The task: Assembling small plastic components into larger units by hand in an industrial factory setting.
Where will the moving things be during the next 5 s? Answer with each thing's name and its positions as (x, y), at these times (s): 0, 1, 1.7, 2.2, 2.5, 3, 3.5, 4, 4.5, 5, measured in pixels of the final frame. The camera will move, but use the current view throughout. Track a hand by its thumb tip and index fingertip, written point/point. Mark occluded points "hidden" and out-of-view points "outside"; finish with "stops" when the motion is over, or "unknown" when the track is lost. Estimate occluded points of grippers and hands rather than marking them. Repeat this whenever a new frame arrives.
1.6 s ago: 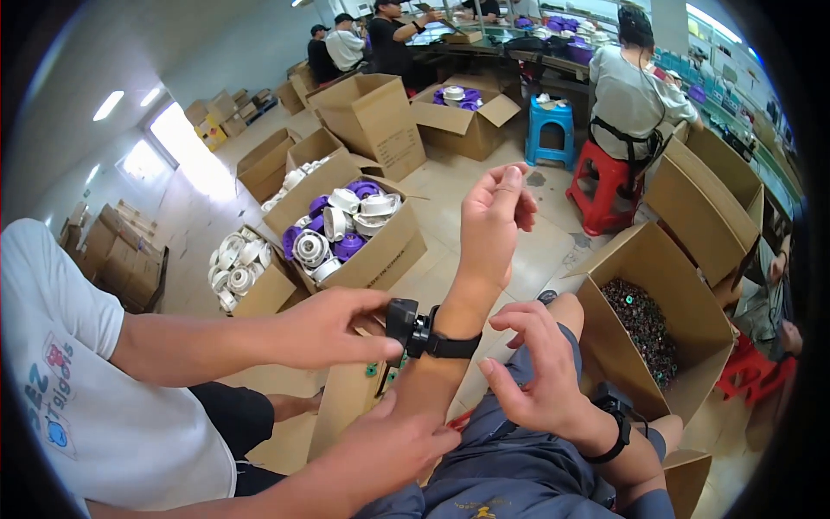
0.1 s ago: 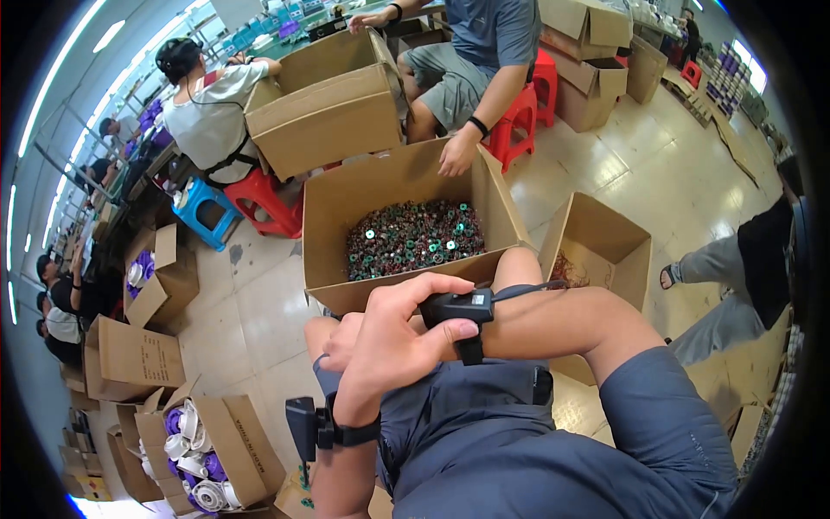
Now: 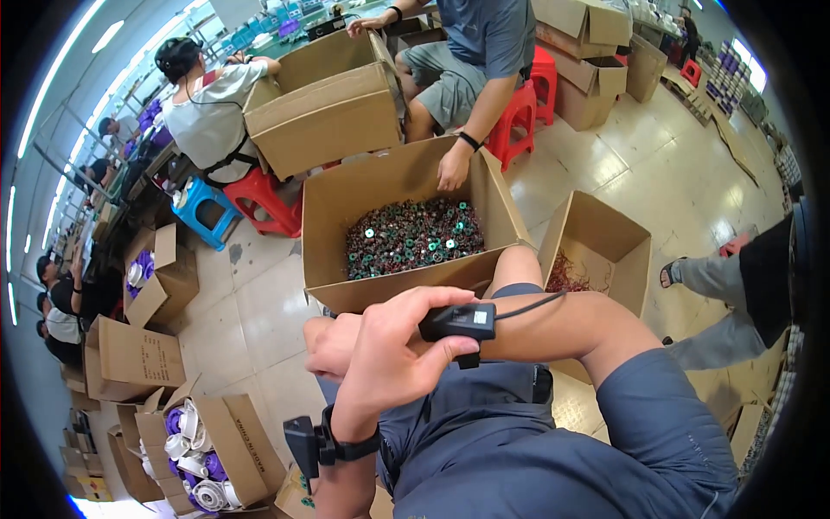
left hand: (475, 345)/(468, 298) (191, 271)/(203, 248) (173, 289)/(190, 277) (227, 273)/(225, 270) (224, 267)/(239, 258) (318, 325)/(317, 318) (438, 255)/(462, 246) (458, 302)/(464, 281) (486, 313)/(473, 300) (451, 277)/(451, 269)
right hand: (399, 371)/(393, 364) (300, 390)/(289, 377) (281, 460)/(247, 444) (274, 428)/(292, 415) (286, 437)/(293, 411) (296, 258)/(295, 266) (294, 141)/(244, 170) (326, 164)/(332, 160) (349, 165)/(356, 167) (407, 154)/(405, 163)

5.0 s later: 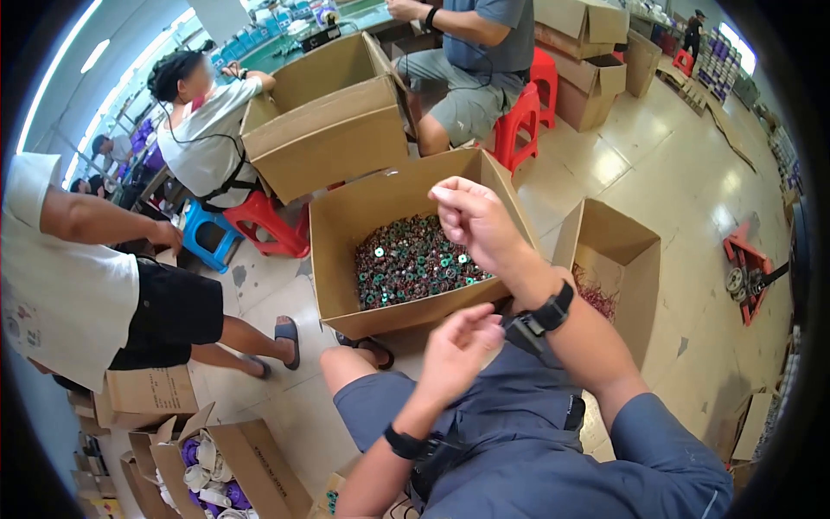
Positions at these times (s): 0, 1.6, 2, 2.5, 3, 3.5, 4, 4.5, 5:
left hand: (490, 318)/(487, 305) (388, 292)/(385, 296) (399, 293)/(396, 293) (408, 290)/(406, 290) (423, 277)/(426, 276) (395, 290)/(399, 292) (399, 290)/(394, 300) (411, 279)/(407, 295) (416, 286)/(410, 302)
right hand: (441, 188)/(439, 197) (439, 246)/(449, 240) (435, 289)/(444, 286) (445, 281)/(445, 288) (435, 264)/(440, 270) (424, 263)/(430, 268) (419, 255)/(425, 254) (393, 247)/(392, 242) (385, 251)/(386, 247)

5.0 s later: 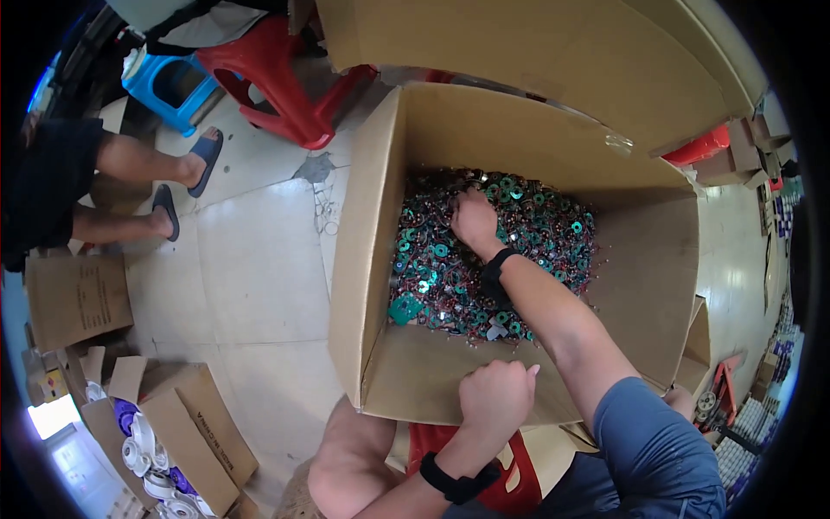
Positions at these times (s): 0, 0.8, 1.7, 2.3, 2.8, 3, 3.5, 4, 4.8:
small green circuit-board coil with red wires: hidden (669, 492) outside outside outside outside outside outside outside
left hand: (535, 370)/(510, 384) outside/(664, 480) outside outside unknown
right hand: (458, 211)/(461, 204) (693, 481)/(690, 476) unknown

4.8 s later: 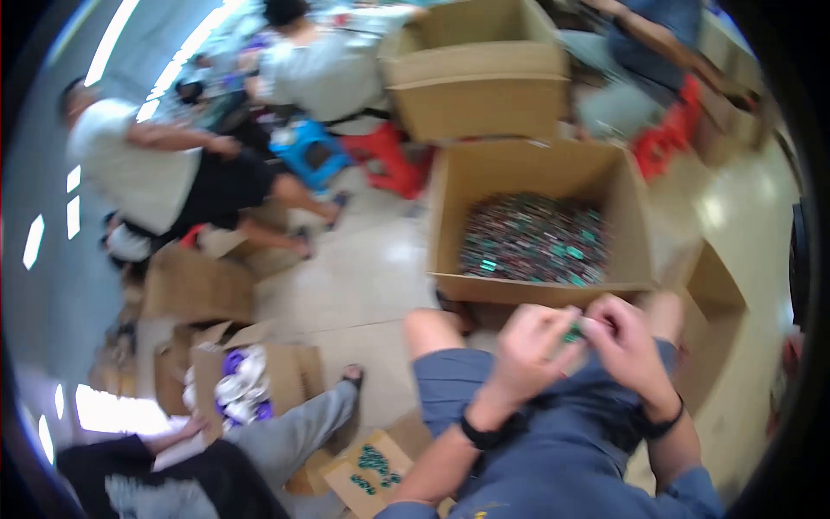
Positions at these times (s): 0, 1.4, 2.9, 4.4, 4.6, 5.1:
left hand: (574, 343)/(574, 311) (576, 333)/(565, 306) (571, 341)/(548, 321) (550, 326)/(529, 307) (552, 328)/(533, 314) (517, 324)/(499, 315)
right hand: (589, 322)/(595, 327) (579, 316)/(591, 320) (570, 320)/(582, 322) (552, 315)/(561, 317) (558, 309)/(566, 312) (689, 280)/(683, 283)

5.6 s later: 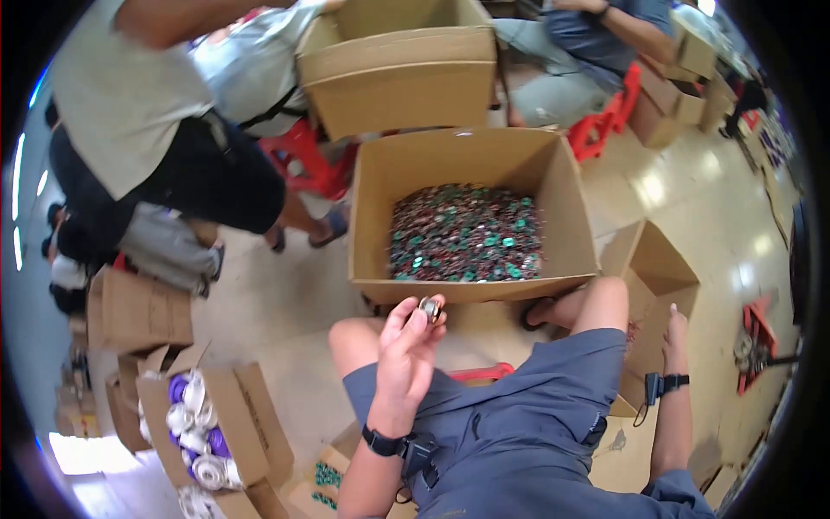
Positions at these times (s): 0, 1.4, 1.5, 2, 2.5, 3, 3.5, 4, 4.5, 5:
left hand: (419, 314)/(419, 298) (302, 508)/(309, 509) (288, 489)/(281, 494) (403, 229)/(387, 247) (432, 260)/(429, 260) (430, 240)/(432, 237) (497, 260)/(501, 250) (462, 305)/(455, 297) (465, 343)/(451, 328) (482, 352)/(479, 328)
right hand: (676, 308)/(674, 317) (604, 257)/(601, 247) (607, 254)/(603, 247) (565, 258)/(575, 283) (551, 269)/(563, 281) (529, 257)/(536, 275) (489, 247)/(477, 250) (542, 262)/(532, 275) (555, 312)/(544, 325) (562, 313)/(549, 323)

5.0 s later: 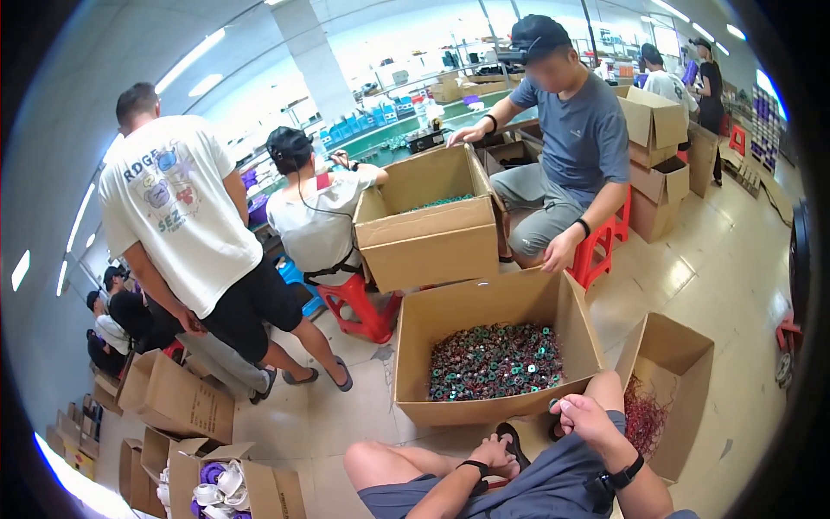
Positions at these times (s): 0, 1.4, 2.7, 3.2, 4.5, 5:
small green circuit-board coil with red wires: (555, 406) (503, 411) (519, 419) (515, 424) (514, 422) (512, 416)
left hand: (513, 458)/(510, 439) (497, 411)/(501, 397) (521, 426)/(516, 411) (520, 432)/(513, 417) (518, 428)/(509, 414) (516, 421)/(500, 418)
right hand: (561, 402)/(553, 412) (520, 407)/(517, 398) (525, 409)/(524, 415) (519, 411)/(523, 415) (519, 410)/(529, 414) (521, 403)/(530, 409)

